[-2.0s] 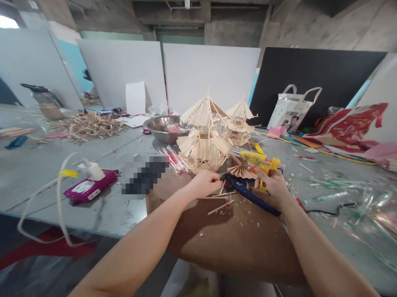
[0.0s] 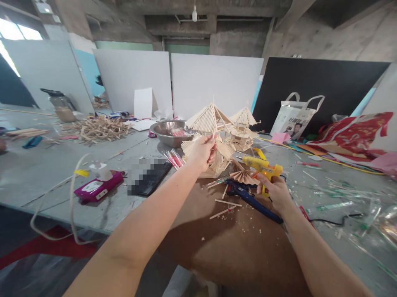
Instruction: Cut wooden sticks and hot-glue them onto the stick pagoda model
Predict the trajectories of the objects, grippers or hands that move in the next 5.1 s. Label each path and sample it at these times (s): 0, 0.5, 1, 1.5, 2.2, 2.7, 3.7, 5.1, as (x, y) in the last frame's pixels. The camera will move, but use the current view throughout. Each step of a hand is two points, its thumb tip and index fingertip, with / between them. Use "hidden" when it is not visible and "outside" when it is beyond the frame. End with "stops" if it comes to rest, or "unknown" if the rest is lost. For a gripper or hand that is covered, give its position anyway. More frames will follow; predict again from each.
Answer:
yellow hot glue gun: (264, 167) (264, 168) (264, 168) (265, 168) (265, 168) (269, 170) (270, 173) (267, 177)
blue ratchet cutter: (247, 196) (247, 196) (247, 196) (247, 196) (247, 196) (247, 196) (247, 196) (269, 166)
long wooden stick: (213, 138) (212, 137) (212, 137) (212, 138) (212, 140) (214, 150) (225, 170) (223, 170)
left hand: (216, 140)/(218, 138) (216, 139)/(217, 136) (216, 137)/(218, 136) (214, 135)/(218, 139) (214, 135)/(218, 140) (216, 147)/(217, 151) (228, 172)/(229, 180) (225, 171)/(227, 175)
right hand: (258, 174)/(257, 178) (257, 175)/(257, 178) (258, 175)/(256, 177) (258, 175)/(255, 177) (258, 174)/(255, 177) (261, 172)/(262, 176) (271, 176)/(273, 179) (263, 174)/(264, 175)

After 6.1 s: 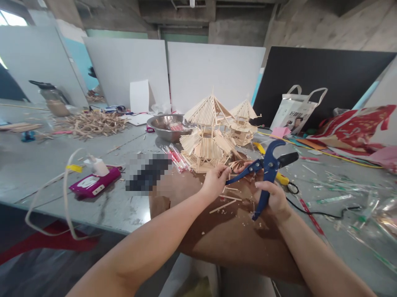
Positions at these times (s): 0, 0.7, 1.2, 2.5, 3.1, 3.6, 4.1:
blue ratchet cutter: (269, 167) (241, 175) (241, 177) (241, 178) (242, 177) (242, 178) (242, 180)
left hand: (230, 169)/(230, 176) (231, 172)/(233, 177) (232, 174)/(231, 181) (233, 174)/(232, 182) (232, 174)/(235, 176) (236, 175)/(232, 184) (233, 178)/(231, 186)
right hand: (256, 181)/(249, 178) (246, 188)/(242, 174) (244, 189)/(241, 177) (246, 189)/(243, 182) (246, 189)/(243, 182) (248, 191)/(242, 180) (247, 193)/(242, 183)

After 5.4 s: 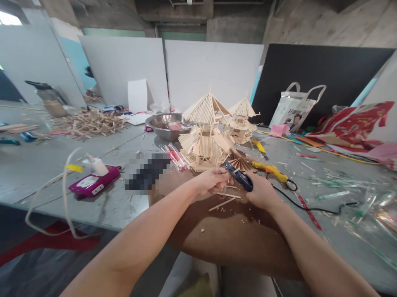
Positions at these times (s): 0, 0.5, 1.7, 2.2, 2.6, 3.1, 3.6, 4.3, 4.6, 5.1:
left hand: (233, 175)/(230, 184) (233, 172)/(230, 182) (232, 177)/(231, 185) (231, 172)/(233, 175) (235, 174)/(232, 184) (234, 175)/(231, 183) (232, 174)/(232, 180) (236, 175)/(233, 184) (232, 169)/(229, 179) (234, 179)/(225, 187)
right hand: (247, 190)/(241, 179) (245, 187)/(242, 181) (245, 190)/(240, 181) (246, 187)/(242, 179) (246, 189)/(241, 178) (248, 190)/(243, 182) (245, 186)/(241, 176) (247, 190)/(238, 172) (247, 186)/(241, 172) (237, 183)/(237, 176)

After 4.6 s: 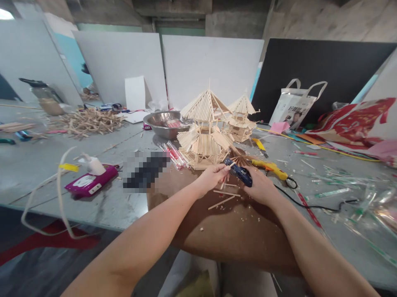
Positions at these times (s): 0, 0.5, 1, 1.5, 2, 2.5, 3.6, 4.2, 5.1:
blue ratchet cutter: (241, 173) (240, 182) (242, 192) (241, 192) (242, 192) (241, 192) (240, 190) (240, 176) (240, 173)
long wooden stick: (228, 167) (232, 176) (234, 181) (235, 181) (236, 181) (235, 181) (225, 167) (222, 161) (225, 167)
left hand: (231, 167)/(228, 178) (233, 178)/(224, 186) (239, 186)/(230, 194) (240, 187)/(232, 194) (241, 186)/(234, 194) (241, 186)/(233, 194) (227, 169)/(226, 176) (222, 162)/(223, 170) (227, 171)/(231, 171)
right hand: (246, 184)/(240, 170) (236, 181)/(237, 175) (236, 182)/(245, 193) (238, 178)/(246, 191) (238, 177)/(246, 192) (239, 177)/(246, 191) (252, 203)/(246, 187) (249, 187)/(246, 176) (248, 186)/(242, 170)

